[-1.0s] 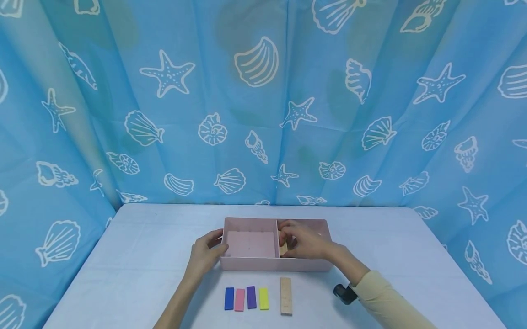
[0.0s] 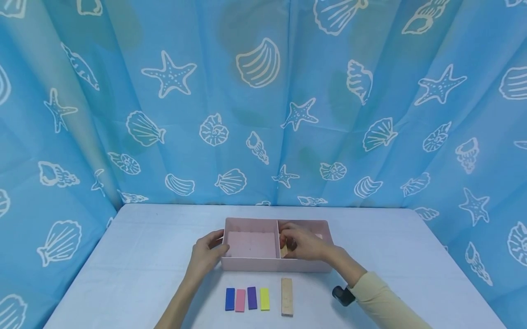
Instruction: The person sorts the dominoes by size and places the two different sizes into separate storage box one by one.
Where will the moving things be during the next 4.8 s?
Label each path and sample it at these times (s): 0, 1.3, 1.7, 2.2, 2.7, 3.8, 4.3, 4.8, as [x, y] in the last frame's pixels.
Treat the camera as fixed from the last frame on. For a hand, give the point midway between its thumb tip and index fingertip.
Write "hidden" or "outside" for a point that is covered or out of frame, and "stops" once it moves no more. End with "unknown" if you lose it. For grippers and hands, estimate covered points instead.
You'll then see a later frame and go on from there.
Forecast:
right hand: [285, 249] [285, 247] [291, 238] [293, 239] [297, 265] [296, 303] [296, 307] [294, 307]

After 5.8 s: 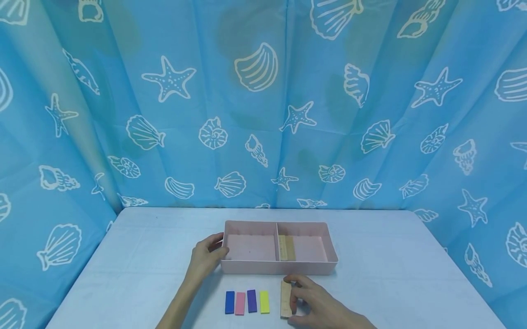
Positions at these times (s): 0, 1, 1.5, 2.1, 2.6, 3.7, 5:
large plain wooden domino: [287, 299] [295, 301] [307, 296] [319, 285] [322, 268] [304, 239] [298, 242]
right hand: [293, 310] [301, 311] [313, 306] [324, 297] [329, 280] [310, 247] [298, 247]

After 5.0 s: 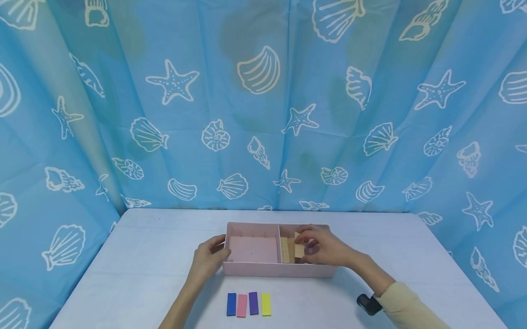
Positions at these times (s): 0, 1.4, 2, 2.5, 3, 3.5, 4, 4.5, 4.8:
left hand: [233, 238] [233, 239] [234, 238] [234, 239] [235, 237] [231, 236] [239, 269] [244, 298] [243, 305]
right hand: [300, 249] [295, 251] [296, 252] [293, 251] [295, 242] [314, 220] [330, 220] [329, 227] [330, 231]

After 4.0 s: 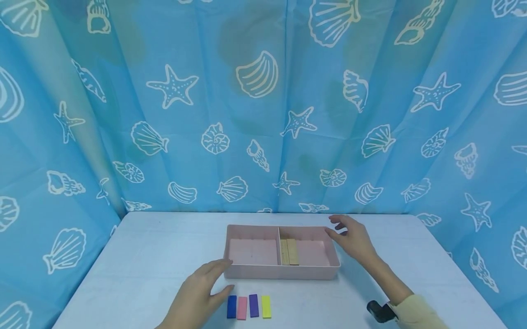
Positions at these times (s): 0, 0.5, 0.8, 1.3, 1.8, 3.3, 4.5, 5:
small blue domino: [231, 307] [231, 307] [232, 307] [233, 309] [232, 310] [265, 262] [274, 255] [275, 255]
left hand: [239, 271] [244, 301] [243, 307] [242, 310] [240, 309] [271, 259] [284, 250] [283, 250]
right hand: [329, 221] [329, 229] [330, 233] [332, 238] stops

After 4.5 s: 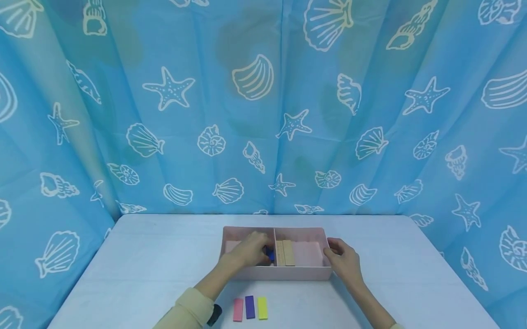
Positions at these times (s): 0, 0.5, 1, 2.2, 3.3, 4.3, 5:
small pink domino: [238, 310] [238, 310] [238, 310] [238, 310] [238, 311] hidden [246, 283]
left hand: [280, 251] [279, 252] [279, 252] [264, 266] [247, 309] unknown

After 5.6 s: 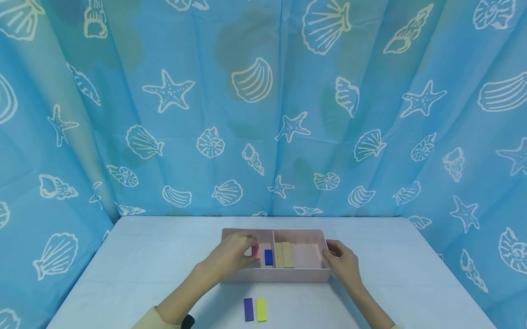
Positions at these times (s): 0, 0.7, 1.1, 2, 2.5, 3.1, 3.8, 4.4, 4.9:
left hand: [264, 252] [269, 252] [270, 255] [270, 254] [266, 242] [262, 272] [259, 313] stops

